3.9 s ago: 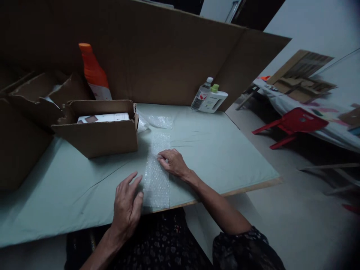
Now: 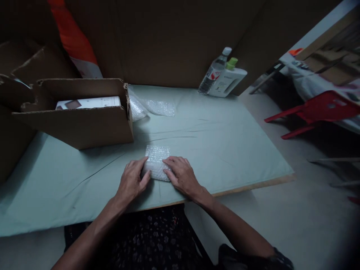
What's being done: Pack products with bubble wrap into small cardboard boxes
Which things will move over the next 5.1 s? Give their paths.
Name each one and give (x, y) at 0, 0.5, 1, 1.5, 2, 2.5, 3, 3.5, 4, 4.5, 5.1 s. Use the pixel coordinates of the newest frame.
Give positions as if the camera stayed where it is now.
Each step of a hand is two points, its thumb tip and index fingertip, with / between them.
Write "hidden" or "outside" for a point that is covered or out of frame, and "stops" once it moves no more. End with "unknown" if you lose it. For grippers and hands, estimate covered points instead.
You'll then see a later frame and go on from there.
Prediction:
small open cardboard box: (82, 119) (82, 119) (82, 119) (82, 119) (82, 119) (82, 119) (82, 119) (82, 119) (82, 119) (82, 119) (122, 111)
bubble wrap strip: (157, 163) (152, 167) (149, 174) (139, 174) (136, 171) (128, 132) (123, 68) (121, 93) (110, 103) outside outside
left hand: (148, 171)/(149, 159) (148, 172)/(140, 159) (144, 176)/(135, 159) (136, 176)/(128, 155) (139, 177)/(130, 155) (106, 158)/(85, 125) (107, 101)/(124, 107) (98, 104)/(116, 109) (94, 99)/(109, 105) (22, 118)/(12, 101) (97, 142)/(85, 126)
right hand: (165, 172)/(161, 165) (157, 172)/(155, 166) (154, 174)/(149, 167) (147, 189)/(141, 158) (141, 174)/(140, 165) (138, 134)/(140, 129) (128, 64)/(136, 66) (124, 90)/(121, 72) (121, 104)/(124, 104) (134, 101)/(135, 98) (148, 120)/(151, 114)

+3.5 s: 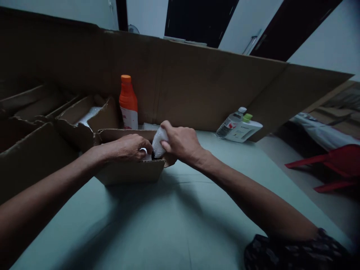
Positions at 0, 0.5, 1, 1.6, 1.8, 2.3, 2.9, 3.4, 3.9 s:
small open cardboard box: (132, 167) (132, 167) (132, 167) (164, 163) (121, 186) (50, 177) (47, 169) stops
bubble wrap strip: (159, 143) (150, 151) (65, 138) stops
bubble wrap roll: (168, 157) (168, 157) (168, 157) (168, 157) (168, 157) (168, 157) (157, 157) (158, 130) (153, 133)
left hand: (141, 152)/(152, 156) (139, 148)/(146, 151) (89, 166)/(86, 151) (135, 190)/(125, 170) (102, 220)/(86, 202) (45, 219)/(15, 216) (64, 217)/(45, 213) (69, 216)/(50, 213) (69, 216)/(53, 208)
right hand: (163, 141)/(162, 128) (158, 152)/(158, 150) (173, 153)/(171, 149) (182, 171)/(183, 164) (157, 185)/(155, 172) (103, 164)/(100, 150) (154, 167)/(152, 151) (164, 137)/(161, 128) (156, 138)/(159, 132)

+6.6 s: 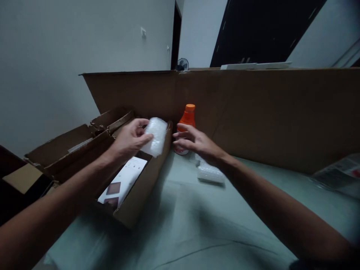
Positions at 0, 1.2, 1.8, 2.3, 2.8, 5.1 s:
folded bubble wrap piece: (155, 136) (196, 154) stops
folded bubble wrap piece: hidden hidden (193, 146) (206, 156) stops
small bubble wrap roll: hidden hidden hidden hidden (91, 137) (214, 149)
right hand: (175, 142)/(173, 128) (198, 158)/(199, 151) (200, 150)/(195, 136) (208, 155)/(208, 152) (208, 156)/(210, 152) (213, 151)/(216, 146)

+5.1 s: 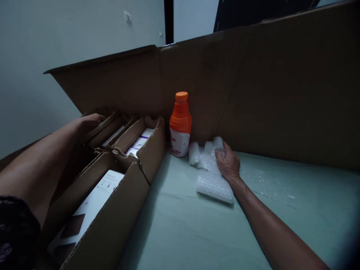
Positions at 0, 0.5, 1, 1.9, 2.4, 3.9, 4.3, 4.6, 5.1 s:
small open cardboard box: (96, 218) (96, 218) (96, 218) (96, 218) (96, 218) outside (218, 253) (205, 243) (203, 247)
bubble wrap roll: (214, 187) (214, 187) (214, 187) (214, 187) (220, 189) (233, 226) (255, 220) (269, 217) (287, 212)
small bubble wrap roll: (218, 146) (218, 146) (220, 147) (246, 161) (244, 159) (241, 165) stops
right hand: (217, 149)/(221, 141) (217, 150)/(220, 141) (223, 150)/(224, 140) (235, 169)/(238, 156) (235, 170)/(233, 160) outside outside (285, 234)/(262, 215) (316, 217)/(296, 217)

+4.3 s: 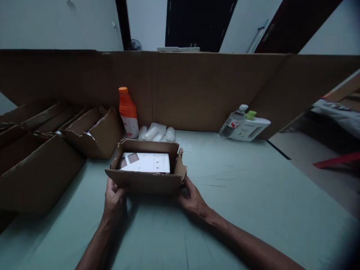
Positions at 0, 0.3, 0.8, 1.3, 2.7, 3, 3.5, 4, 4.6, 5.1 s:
small open cardboard box: (147, 172) (145, 174) (143, 176) (145, 173) (144, 161) stops
long bubble wrap sheet: (185, 147) (185, 147) (185, 147) (185, 147) (192, 173) (197, 173) (185, 205) (180, 217) (177, 206) (171, 213)
bubble wrap roll: (162, 151) (171, 150) (182, 149) (197, 162) (197, 162) hidden hidden hidden hidden hidden
left hand: (126, 185)/(117, 167) (128, 188)/(119, 178) (129, 189)/(121, 181) (129, 188)/(121, 182) (130, 183)/(124, 173) (127, 184)/(118, 173) outside/(173, 262) outside outside outside
right hand: (178, 192)/(174, 172) (178, 157)/(172, 153) (189, 146)/(185, 151) (183, 192)/(181, 176) (195, 183)/(190, 176) (214, 187)/(206, 182) outside (188, 237)/(185, 222) (183, 232)/(176, 228) (179, 265)/(173, 259)

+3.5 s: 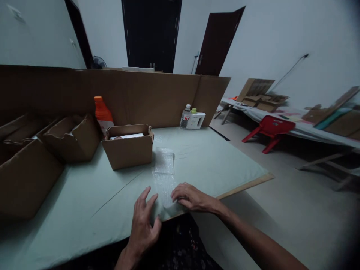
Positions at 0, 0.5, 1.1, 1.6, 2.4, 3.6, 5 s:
long bubble wrap sheet: (164, 178) (167, 194) (163, 194) (161, 206) (158, 191) (156, 194) (139, 198)
left hand: (154, 215)/(158, 196) (157, 225)/(164, 220) (161, 221)/(160, 218) (158, 225)/(159, 218) (157, 205)/(152, 198) (158, 213)/(154, 203) (144, 207)/(138, 202)
right hand: (179, 202)/(172, 204) (167, 187)/(164, 180) (163, 185)/(158, 186) (163, 204)/(160, 205) (172, 206)/(166, 191) (167, 211)/(162, 204) (148, 211)/(146, 201)

